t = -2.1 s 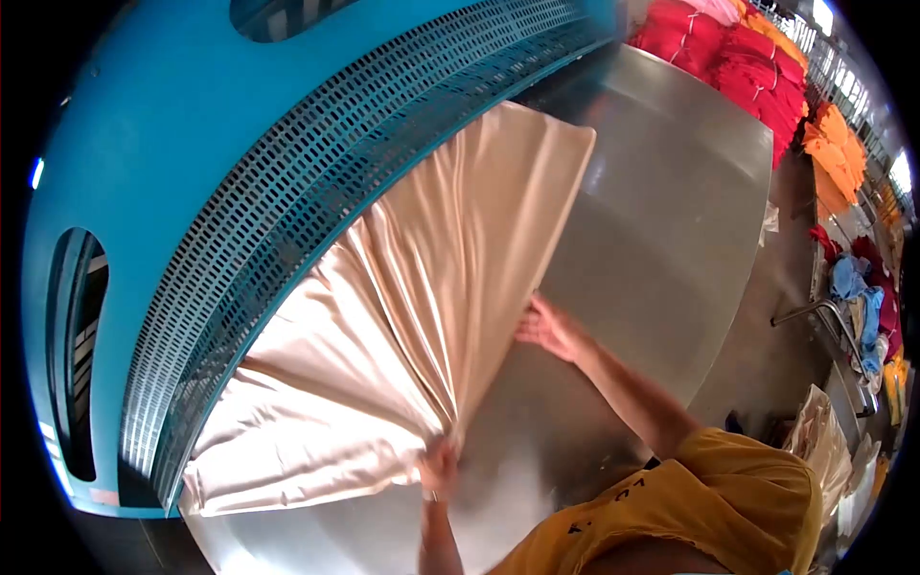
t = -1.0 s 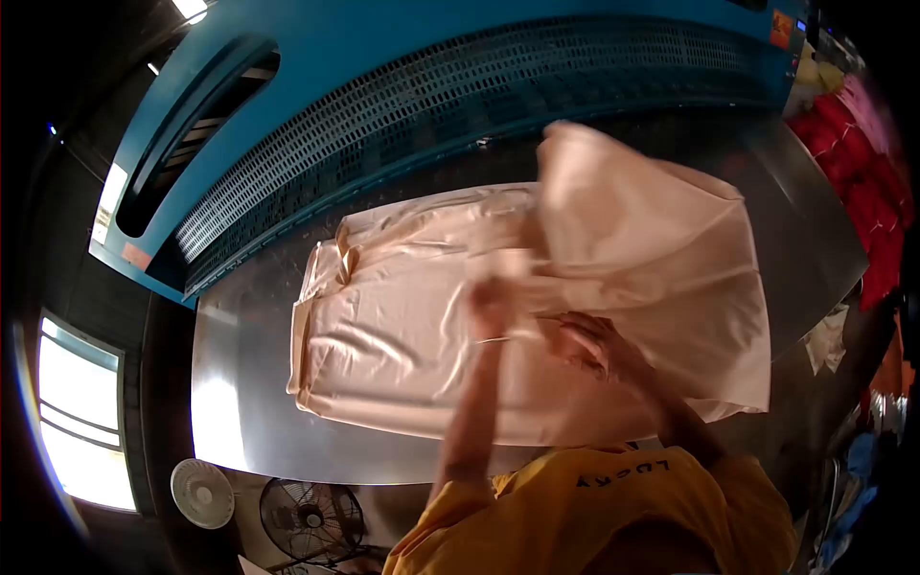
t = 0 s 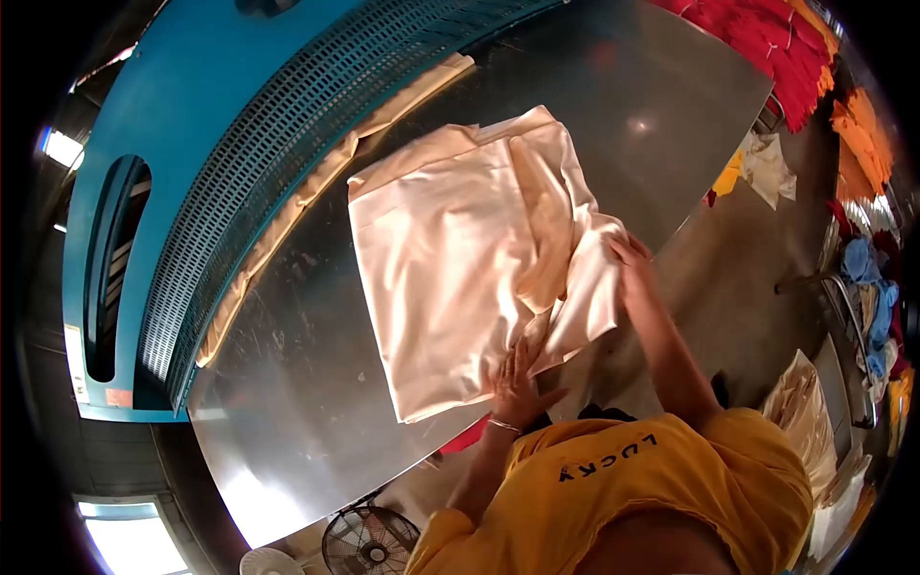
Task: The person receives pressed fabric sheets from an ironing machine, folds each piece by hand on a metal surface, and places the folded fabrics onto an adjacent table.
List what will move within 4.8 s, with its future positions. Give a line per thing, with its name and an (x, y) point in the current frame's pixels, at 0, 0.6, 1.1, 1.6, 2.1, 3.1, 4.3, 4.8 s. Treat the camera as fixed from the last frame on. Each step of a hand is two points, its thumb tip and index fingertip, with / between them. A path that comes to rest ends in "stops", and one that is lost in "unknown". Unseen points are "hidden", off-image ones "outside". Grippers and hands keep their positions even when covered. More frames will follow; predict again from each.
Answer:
pale pink satin sheet: (474, 259) (397, 313) (610, 331) (821, 451) (797, 427) (797, 427) hidden hidden
champagne gold satin sheet: (309, 187) (309, 187) (309, 187) (309, 187) (309, 187) (308, 205) (417, 274) (379, 296)
left hand: (560, 388)/(522, 339) (364, 442)/(372, 439) (512, 381)/(518, 363) (799, 444)/(799, 437) (660, 337)/(660, 322) (355, 225)/(354, 222) (370, 295)/(377, 285) (297, 373)/(300, 368)
right hand: (610, 238)/(601, 230) (443, 262)/(452, 272) (681, 362)/(677, 352) (815, 517)/(814, 513) (723, 384)/(725, 376) (444, 234)/(441, 224) (436, 309)/(424, 292) (572, 238)/(580, 227)

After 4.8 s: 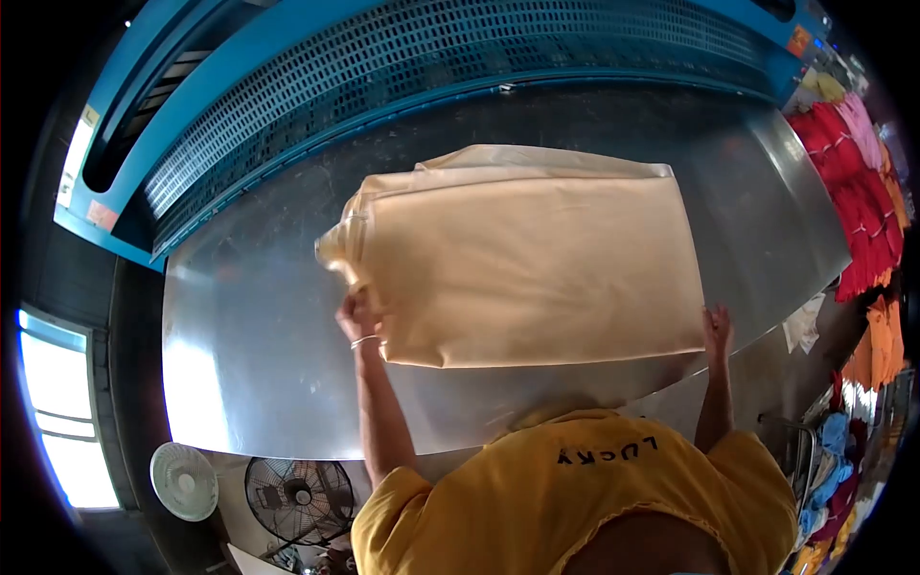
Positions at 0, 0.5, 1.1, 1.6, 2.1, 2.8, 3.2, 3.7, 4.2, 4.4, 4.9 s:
champagne gold satin sheet: (517, 262) (546, 237) (460, 306) (241, 348) (261, 358) stops
champagne gold satin sheet: (392, 36) (392, 36) (392, 36) (392, 36) (392, 36) (490, 156) (554, 219) (517, 247) (513, 251) (539, 240) (490, 258)
left hand: (365, 295)/(370, 291) (575, 336)/(561, 331) (408, 366)/(409, 354) (245, 431)/(238, 433) (364, 256)/(361, 240) (607, 204)/(614, 194) (555, 319)/(558, 308) (467, 235)/(466, 229) (390, 266)/(391, 262) (569, 333)/(549, 291) (476, 342)/(460, 338)
right hand: (702, 306)/(709, 300) (578, 270)/(560, 253) (517, 241)/(512, 237) (259, 300)/(261, 293) (553, 211)/(555, 198) (651, 188)/(636, 188) (799, 299)/(795, 290) (565, 313)/(567, 288) (669, 326)/(671, 324) (635, 262)/(634, 245) (580, 267)/(571, 265)

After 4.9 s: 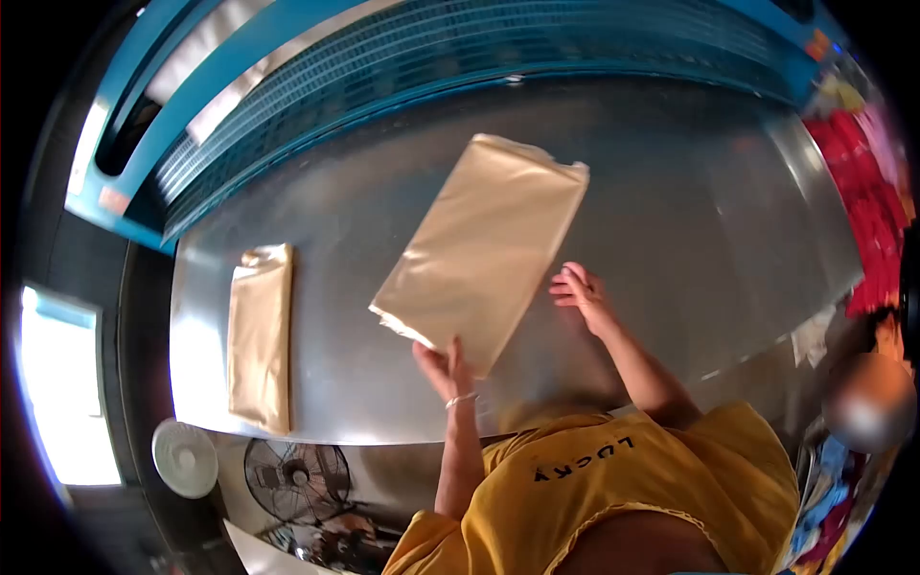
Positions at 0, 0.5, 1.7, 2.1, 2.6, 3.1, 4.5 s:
champagne gold satin sheet: (482, 252) (281, 358) (347, 392) outside outside outside hidden
pale pink satin sheet: (266, 65) hidden hidden hidden hidden hidden (379, 154)
left hand: (463, 336)/(448, 331) (281, 391)/(278, 384) (366, 372)/(376, 359) (563, 544)/(577, 527) outside (629, 501)/(644, 486) (414, 255)/(417, 245)
right hand: (572, 266)/(564, 262) (348, 249)/(348, 238) (367, 351)/(382, 344) (653, 564)/(663, 550) outside outside (498, 228)/(507, 220)

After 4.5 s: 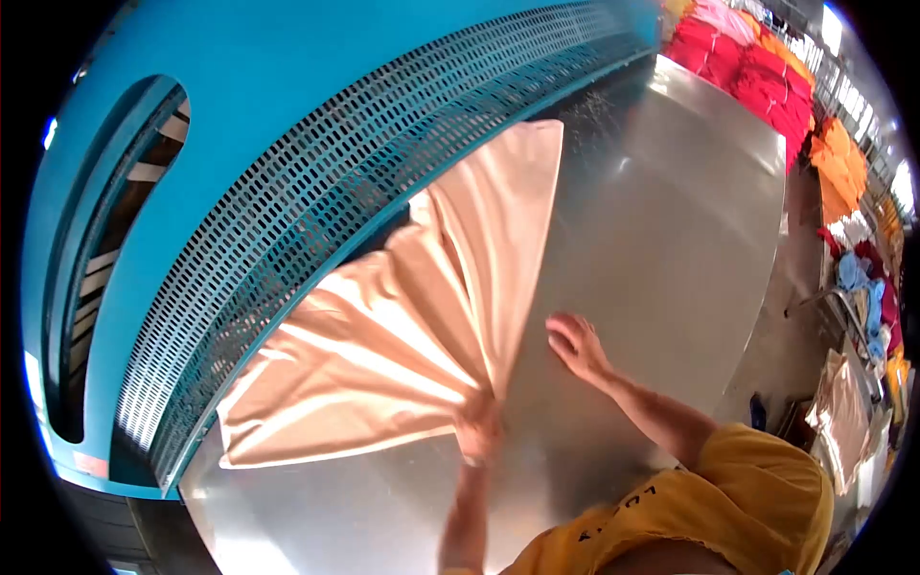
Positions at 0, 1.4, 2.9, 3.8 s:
pale pink satin sheet: (410, 331) (516, 416) (379, 556) (320, 513)
champagne gold satin sheet: (698, 291) (698, 291) (698, 291) (376, 226)
left hand: (482, 407)/(479, 397) (380, 556)/(372, 560) outside (376, 268)/(372, 262)
right hand: (556, 335)/(556, 322) (653, 361)/(647, 351) (357, 486)/(351, 486) (548, 308)/(546, 294)

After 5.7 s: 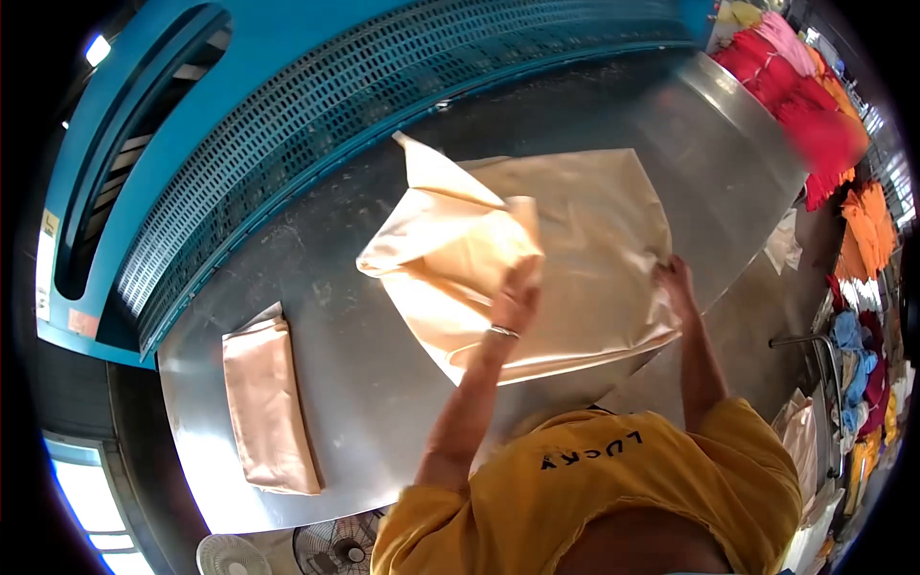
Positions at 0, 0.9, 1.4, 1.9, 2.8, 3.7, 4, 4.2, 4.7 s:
pale pink satin sheet: (269, 405) (269, 405) hidden hidden hidden (791, 491) (776, 512) (770, 508) (798, 480)
champagne gold satin sheet: (525, 259) (410, 342) (240, 419) (273, 403) (760, 565) (728, 560) stops
stack of folded pink satin sheets: hidden hidden hidden hidden (791, 488) (791, 488) (781, 516) (772, 511) (787, 486)
left hand: (531, 293)/(522, 268) (399, 381)/(403, 379) (271, 481)/(270, 483) (282, 403)/(275, 399) (744, 532)/(743, 526) (781, 446)/(775, 448) (766, 489)/(765, 483) (755, 493)/(755, 485) (575, 261)/(571, 255)
right hand: (657, 263)/(658, 257) (436, 237)/(435, 235) (247, 341)/(250, 329) (300, 360)/(303, 349) outside (779, 531)/(773, 540) (756, 564)/(755, 567) (756, 561)/(757, 563) (757, 393)/(760, 383)

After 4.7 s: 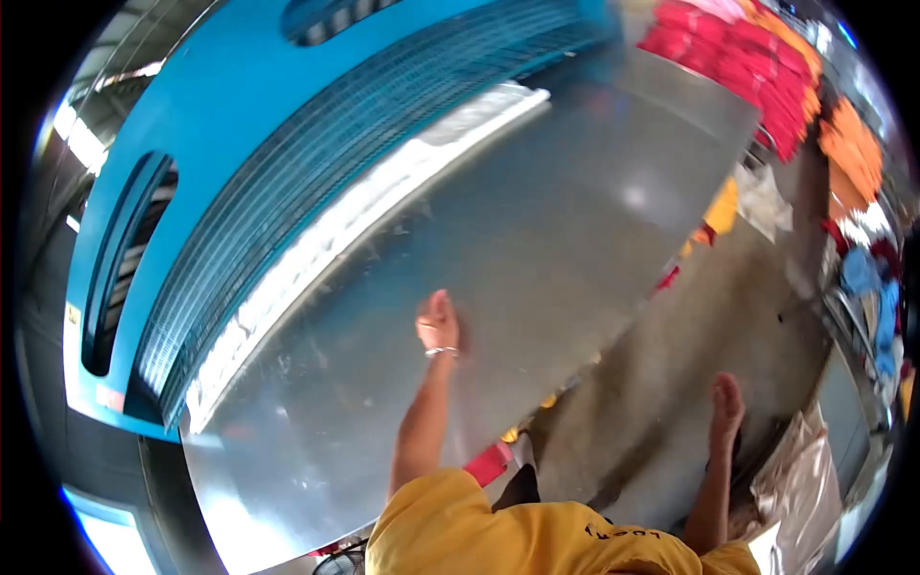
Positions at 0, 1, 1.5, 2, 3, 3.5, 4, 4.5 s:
white patterned sheet: (345, 223) (309, 263) (408, 254) (371, 309) (439, 277) (411, 317) (816, 366) (883, 418)
left hand: (450, 302)/(447, 296) (309, 431)/(309, 420) (521, 278)/(502, 253) (286, 447)/(289, 464) (490, 360)/(489, 357) (374, 418)/(379, 426) (683, 336)/(686, 334) (838, 393)/(831, 385)
right hand: (721, 393)/(723, 381) (504, 219)/(502, 223) (594, 183)/(594, 177) (511, 266)/(501, 253) (431, 294)/(415, 277) (454, 295)/(455, 303) (826, 363)/(825, 357) (858, 477)/(854, 476)

